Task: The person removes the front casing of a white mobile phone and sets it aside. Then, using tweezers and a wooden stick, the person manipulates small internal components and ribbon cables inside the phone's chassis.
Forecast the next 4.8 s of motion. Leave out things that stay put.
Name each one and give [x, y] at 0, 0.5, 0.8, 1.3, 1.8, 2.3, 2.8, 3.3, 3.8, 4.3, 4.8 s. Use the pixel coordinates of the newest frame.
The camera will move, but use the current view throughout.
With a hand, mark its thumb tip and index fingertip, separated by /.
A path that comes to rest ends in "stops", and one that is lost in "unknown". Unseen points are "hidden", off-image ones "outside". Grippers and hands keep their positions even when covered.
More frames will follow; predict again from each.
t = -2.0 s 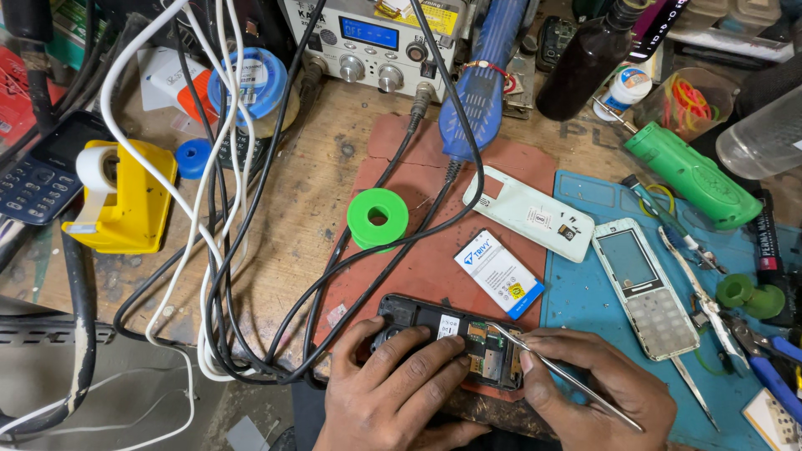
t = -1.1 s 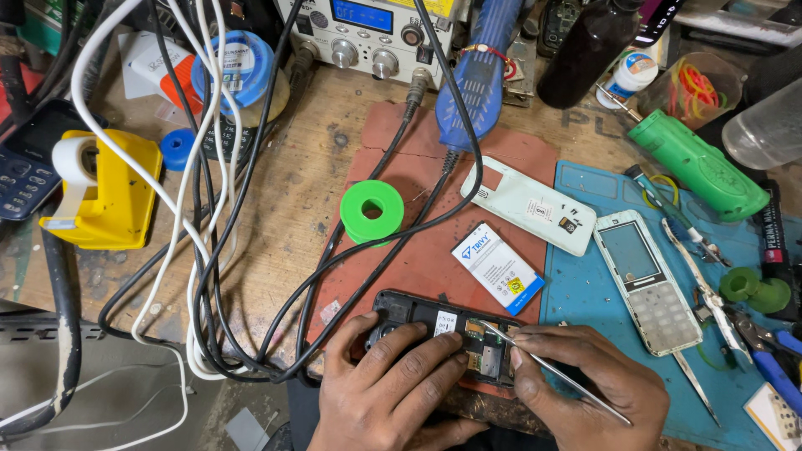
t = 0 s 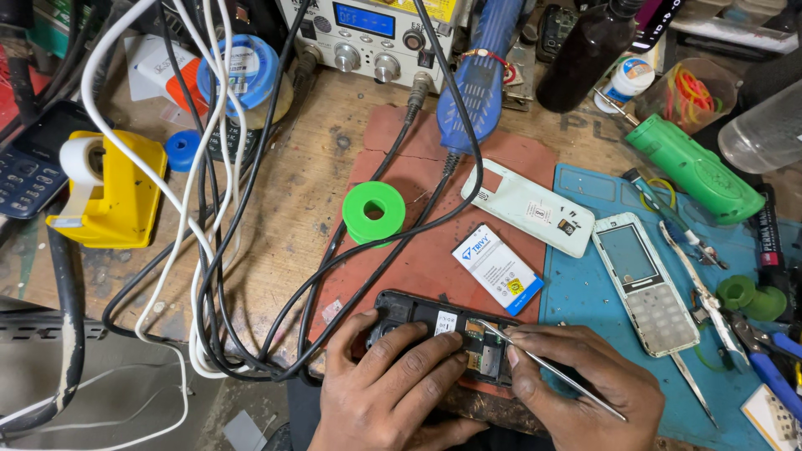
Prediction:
curved metal tweezers: [551, 370] [551, 370] [551, 370] [563, 375] [553, 387] [516, 421] [506, 427] [550, 383] [545, 385] stops
left hand: [483, 414]/[459, 357] [483, 415]/[457, 359] [483, 417]/[459, 360] [482, 415]/[456, 359] [480, 415]/[457, 358] [477, 400]/[453, 357] [454, 378]/[447, 374] [483, 402]/[443, 378] [487, 417]/[454, 374] [487, 421]/[450, 376] [486, 423]/[447, 378]
right hand: [515, 362]/[521, 336] [516, 362]/[522, 337] [517, 364]/[523, 339] [527, 357]/[533, 330] [511, 368]/[525, 339] [498, 416]/[504, 386] [504, 422]/[494, 396] [526, 379]/[536, 350] [511, 381]/[518, 350] [509, 376]/[517, 346] [509, 375]/[516, 345]

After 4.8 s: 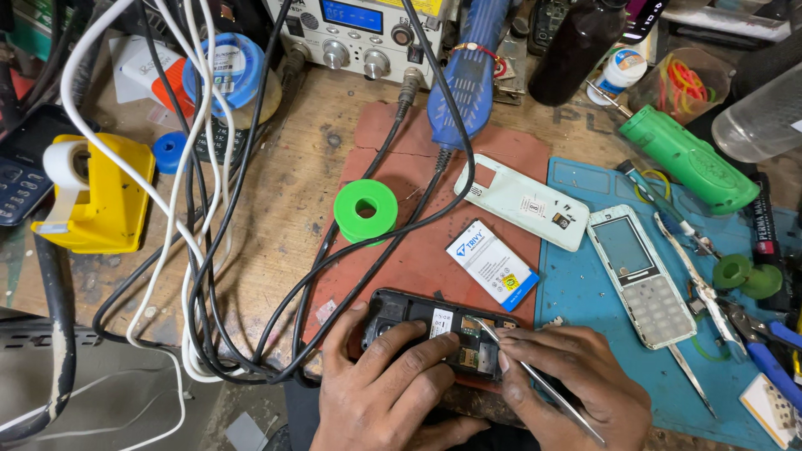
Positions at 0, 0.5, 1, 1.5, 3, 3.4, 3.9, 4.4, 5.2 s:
left hand: [483, 419]/[443, 375] [483, 420]/[442, 376] [485, 422]/[443, 379] [485, 421]/[443, 378] [488, 423]/[438, 386] [486, 423]/[434, 386] stops

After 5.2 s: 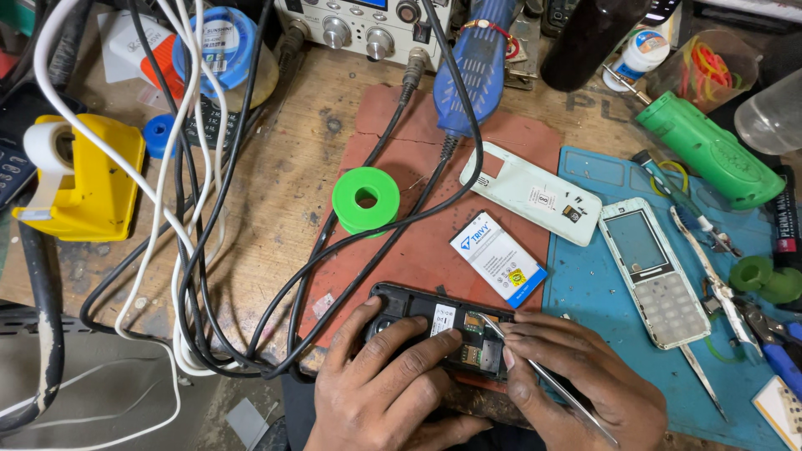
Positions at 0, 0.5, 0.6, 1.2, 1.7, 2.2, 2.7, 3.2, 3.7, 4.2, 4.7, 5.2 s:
curved metal tweezers: [549, 378] [550, 378] [554, 381] [556, 380] [559, 395] [558, 401] [557, 382] [547, 375] [553, 374] stops
right hand: [511, 366]/[518, 339] [507, 366]/[516, 336] [512, 365]/[521, 338] [515, 367]/[524, 341] [521, 391]/[526, 363] [516, 401]/[524, 366] [509, 368]/[521, 341] [502, 362]/[514, 332] [508, 364]/[520, 334] [501, 357]/[508, 327] stops

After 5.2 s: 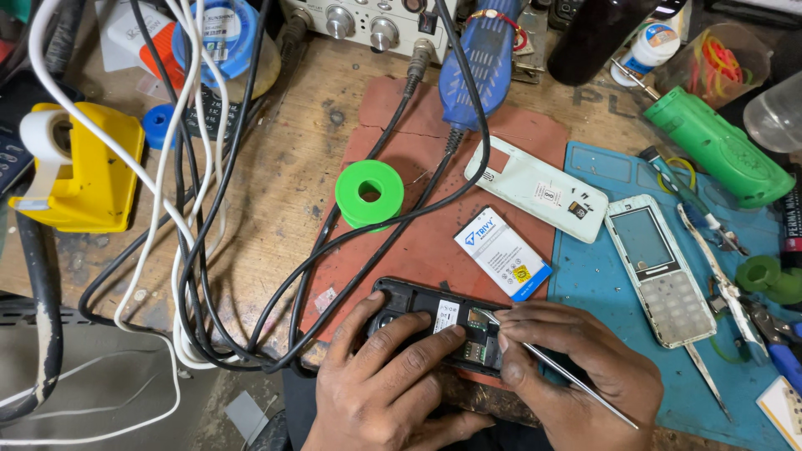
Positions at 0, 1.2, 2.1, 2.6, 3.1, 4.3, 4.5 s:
curved metal tweezers: [556, 368] [563, 370] [558, 369] [561, 370] [566, 372] [567, 382] [558, 380]
right hand: [505, 352]/[511, 322] [507, 352]/[517, 326] [504, 351]/[513, 322] [505, 352]/[513, 323] [508, 359]/[517, 330] [503, 371]/[515, 341] [498, 370]/[510, 342]

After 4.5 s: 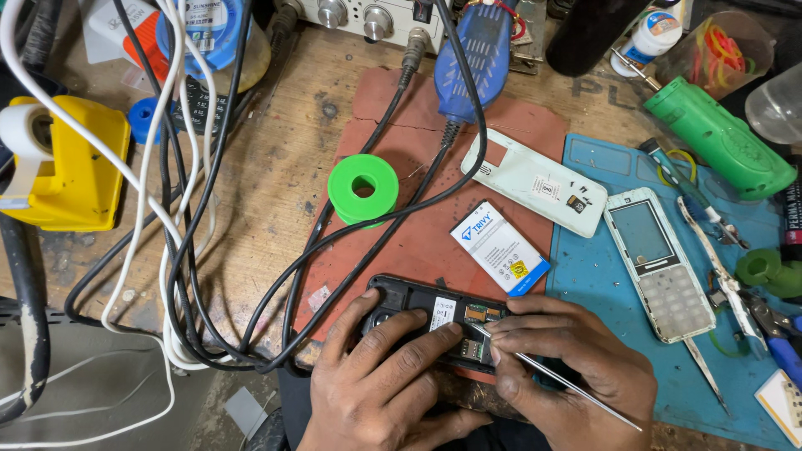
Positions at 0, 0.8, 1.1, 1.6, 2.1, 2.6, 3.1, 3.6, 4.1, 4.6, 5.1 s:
curved metal tweezers: [555, 376] [552, 375] [554, 377] [557, 376] [553, 360] [550, 358] [552, 362] [553, 361] [554, 370] stops
right hand: [496, 366]/[507, 338] [494, 361]/[503, 338] [497, 363]/[503, 338] [497, 361]/[502, 336] [505, 350]/[511, 325] [503, 350]/[507, 321] [503, 351]/[509, 323] [503, 349]/[508, 323] [501, 353]/[508, 329] [493, 358]/[500, 336] [497, 356]/[503, 338]

